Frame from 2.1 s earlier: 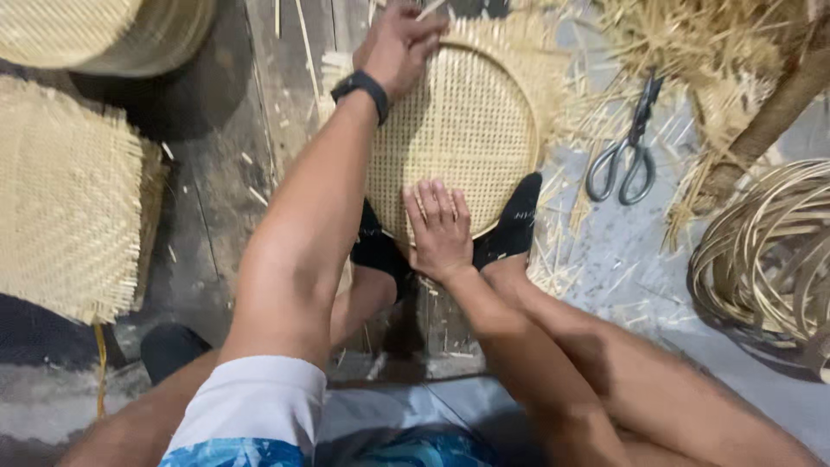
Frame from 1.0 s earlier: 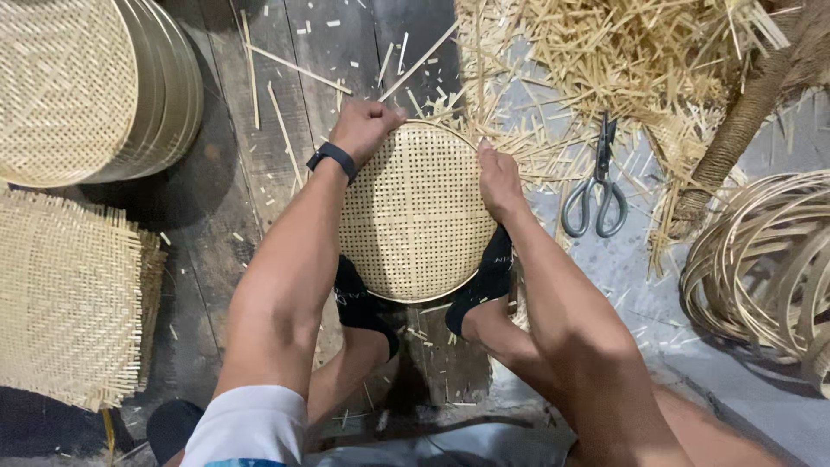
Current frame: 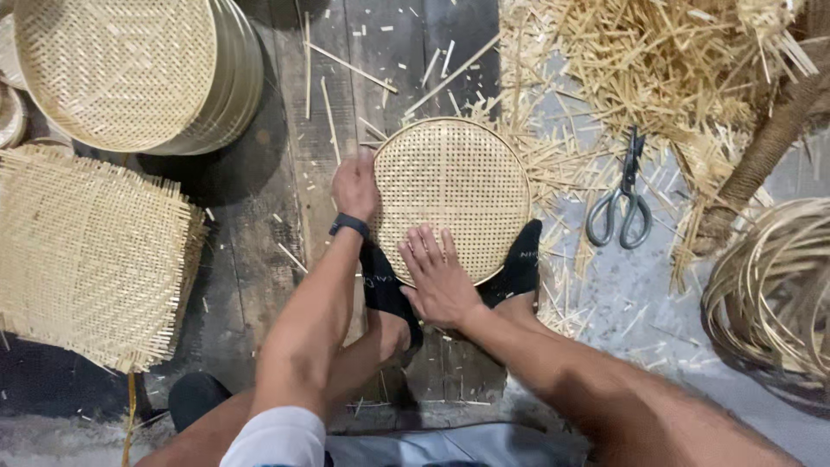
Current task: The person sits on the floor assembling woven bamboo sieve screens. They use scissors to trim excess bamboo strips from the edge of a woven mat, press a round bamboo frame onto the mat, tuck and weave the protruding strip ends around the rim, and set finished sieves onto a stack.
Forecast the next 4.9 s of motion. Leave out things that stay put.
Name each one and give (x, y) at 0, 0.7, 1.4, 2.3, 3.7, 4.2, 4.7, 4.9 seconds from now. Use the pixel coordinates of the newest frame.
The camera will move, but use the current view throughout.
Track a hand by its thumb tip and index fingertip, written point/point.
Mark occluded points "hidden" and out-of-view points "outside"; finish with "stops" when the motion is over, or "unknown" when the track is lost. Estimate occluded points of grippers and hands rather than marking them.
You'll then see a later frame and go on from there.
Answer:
round woven bamboo sieve: (449, 201) (444, 213) (442, 200) (457, 223) (443, 210) (445, 217) stops
round wooden mold: hidden hidden hidden (456, 223) (443, 210) (445, 217) stops
large metal scissors: (625, 192) (625, 192) (625, 192) (625, 192) (604, 234) (536, 224) (536, 199) (533, 190)
left hand: (369, 148)/(370, 163) (322, 178)/(326, 193) (335, 173)/(363, 180) (394, 213)/(375, 219) (496, 244)/(464, 226) (491, 247)/(470, 195) (471, 251)/(483, 208) (460, 254)/(488, 213)
right hand: (403, 276)/(403, 226) (495, 234)/(505, 203) (530, 166)/(511, 181) (537, 182)/(553, 167) (579, 256)/(600, 267) (537, 244)/(562, 236) (544, 217)/(564, 212) (540, 208)/(565, 200)

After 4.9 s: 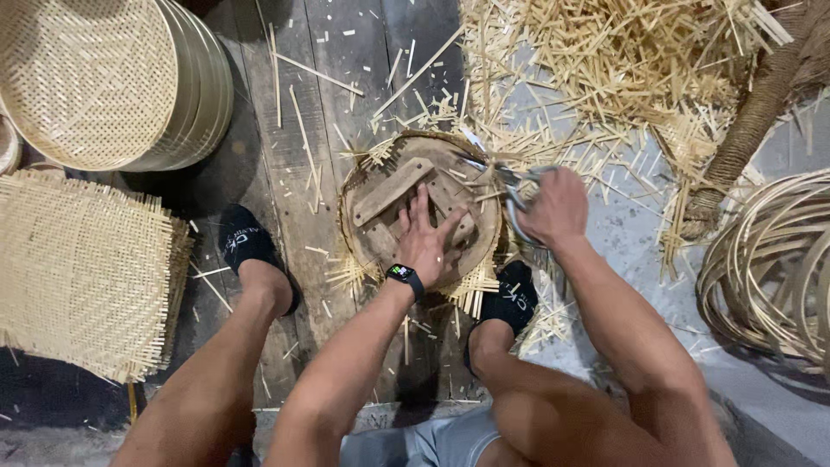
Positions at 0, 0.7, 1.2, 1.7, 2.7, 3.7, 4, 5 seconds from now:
round woven bamboo sieve: (421, 214) (420, 221) (422, 222) (416, 227) (403, 225) stops
round wooden mold: (421, 214) (420, 221) (422, 222) (416, 227) (403, 225) stops
large metal scissors: (508, 179) (515, 188) (499, 176) (485, 168) (499, 176) (474, 175) (494, 182) (480, 192)
left hand: (439, 249)/(463, 205) (470, 255)/(432, 202) (456, 270)/(437, 212) (423, 265)/(437, 223) (445, 264)/(428, 197) (453, 237)/(407, 205) (451, 261)/(421, 211) (423, 288)/(430, 235)
right hand: (516, 197)/(542, 187) (519, 200)/(548, 198) (511, 195)/(547, 188) (513, 186)/(531, 174) (515, 185)/(529, 180) (495, 195)/(521, 177) (505, 194)/(527, 183) (496, 214)/(523, 195)

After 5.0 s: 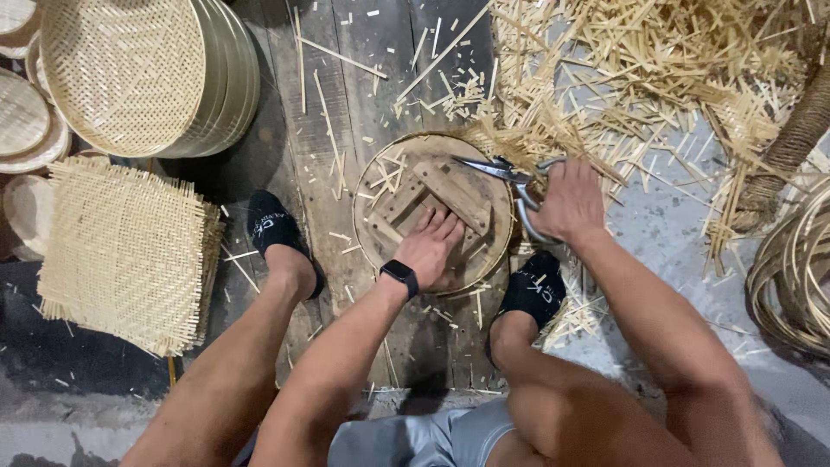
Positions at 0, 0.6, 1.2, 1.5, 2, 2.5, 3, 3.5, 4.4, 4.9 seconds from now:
round woven bamboo sieve: (433, 214) (432, 213) (431, 214) (431, 215) (431, 215) (433, 226) (432, 228) (439, 231) (434, 227) (439, 199)
round wooden mold: (433, 214) (433, 213) (431, 215) (431, 216) (433, 216) (434, 227) (429, 230) (438, 237) (434, 231) (440, 201)
large metal scissors: (514, 176) (513, 165) (525, 168) (509, 158) (526, 136) (585, 154) (659, 98) (599, 162) stops
left hand: (451, 276)/(460, 222) (440, 267)/(457, 226) (422, 263)/(451, 240) (419, 264)/(451, 242) (424, 267)/(452, 248) (420, 280)/(445, 266) (432, 280)/(431, 275) (467, 154)/(459, 155) (386, 171)/(377, 172) (404, 268)/(401, 264)
right hand: (531, 200)/(561, 180) (537, 180)/(559, 174) (538, 189)/(561, 181) (529, 170)/(547, 165) (531, 157)/(565, 138) (582, 179)/(604, 174) (623, 120)/(653, 128) (519, 225)/(525, 224) (505, 234)/(510, 236) (510, 232)/(516, 229)

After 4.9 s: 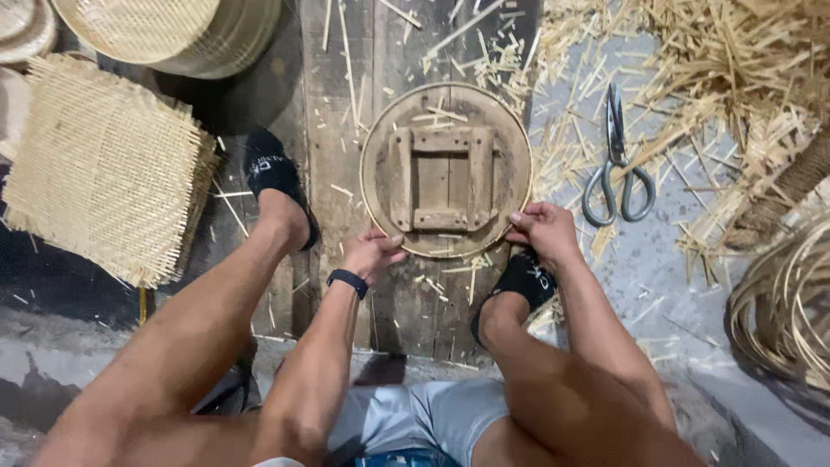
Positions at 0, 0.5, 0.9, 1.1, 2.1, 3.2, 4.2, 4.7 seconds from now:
round woven bamboo sieve: (446, 170) (432, 164) (481, 122) (397, 68) (444, 143) outside outside outside
round wooden mold: (445, 174) (436, 164) (500, 175) (525, 230) hidden (413, 137) stops
square woven bamboo mat: (104, 171) (104, 171) (104, 171) (104, 171) (104, 171) (104, 171) (31, 154) (449, 146)
left hand: (399, 236)/(396, 232) (386, 216)/(377, 204) (405, 165)/(393, 125) (305, 86)/(299, 64) (494, 233)/(497, 192) (196, 28)/(212, 16) (36, 153)/(32, 145) (433, 233)/(460, 213)
right hand: (513, 216)/(518, 214) (494, 189)/(515, 163) (572, 170)/(539, 147) (580, 204)/(542, 186) (511, 242)/(511, 245) (519, 224)/(516, 226) (514, 221)/(513, 222) (543, 173)/(540, 167)

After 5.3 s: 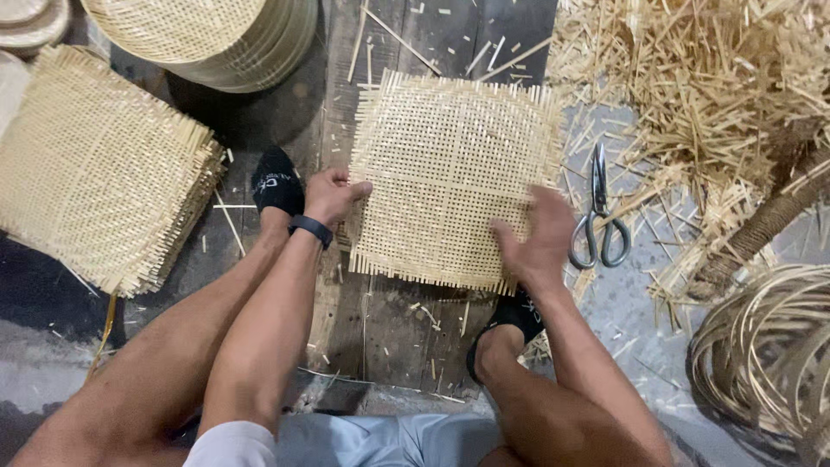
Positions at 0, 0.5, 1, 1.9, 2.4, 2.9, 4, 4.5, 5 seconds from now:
square woven bamboo mat: (454, 182) (505, 212) (451, 185) (450, 210) stops
thin bamboo hoop: hidden hidden hidden outside (697, 176) (549, 208) (481, 247) (453, 186) (449, 192)
left hand: (372, 185)/(362, 178) (459, 279)/(459, 276) (375, 198)/(365, 188) (336, 173)/(280, 139) (449, 158)/(491, 187) (413, 190)/(445, 228) (357, 156)/(363, 185) (366, 179)/(359, 175) (366, 198)/(360, 174)
right hand: (492, 227)/(526, 191) (450, 237)/(461, 198) (442, 249)/(455, 205) outside outside/(829, 322) (754, 229)/(729, 152) (623, 180)/(604, 204) (536, 204)/(541, 182) (532, 202)/(541, 195)

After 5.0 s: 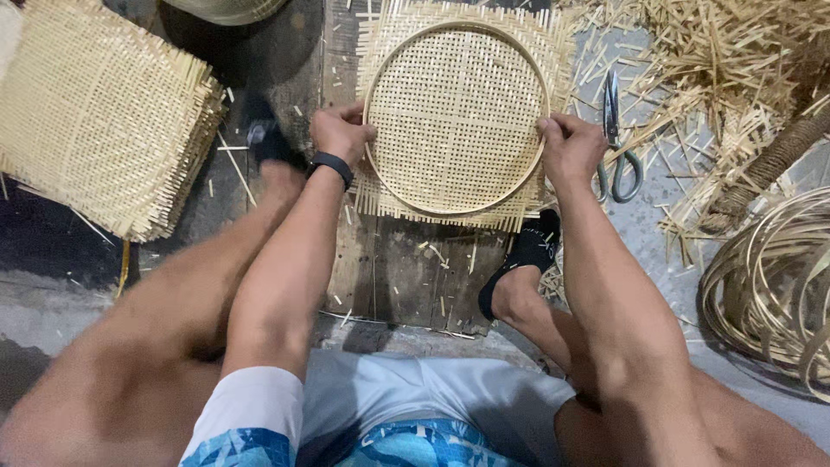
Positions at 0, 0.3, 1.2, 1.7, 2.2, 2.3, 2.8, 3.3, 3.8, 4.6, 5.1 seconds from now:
square woven bamboo mat: (459, 119) (459, 119) (456, 117) (467, 97) (461, 101) (457, 110) (456, 117) (455, 112) (454, 119) (450, 124) (473, 128)
thin bamboo hoop: (456, 119) (456, 121) (456, 128) (461, 121) (456, 124) (453, 128) (452, 134) (454, 132) (455, 126) (443, 134) hidden
left hand: (372, 130)/(365, 106) (372, 127)/(365, 121) (407, 77)/(394, 52) (466, 27)/(468, 23) (465, 24)/(452, 46) (464, 27)/(446, 51) (461, 29)/(445, 34) (381, 69)/(384, 105) (356, 51)/(360, 74) (359, 86)/(383, 84) (384, 100)/(380, 111)
right hand: (544, 125)/(552, 118) (541, 133)/(546, 126) (458, 182)/(486, 132) (436, 153)/(434, 123) (506, 29)/(506, 29) (527, 45)/(524, 64) (517, 25)/(520, 45) (400, 36)/(434, 57) (534, 25)/(548, 12) (535, 105)/(516, 119) (563, 130)/(545, 134)

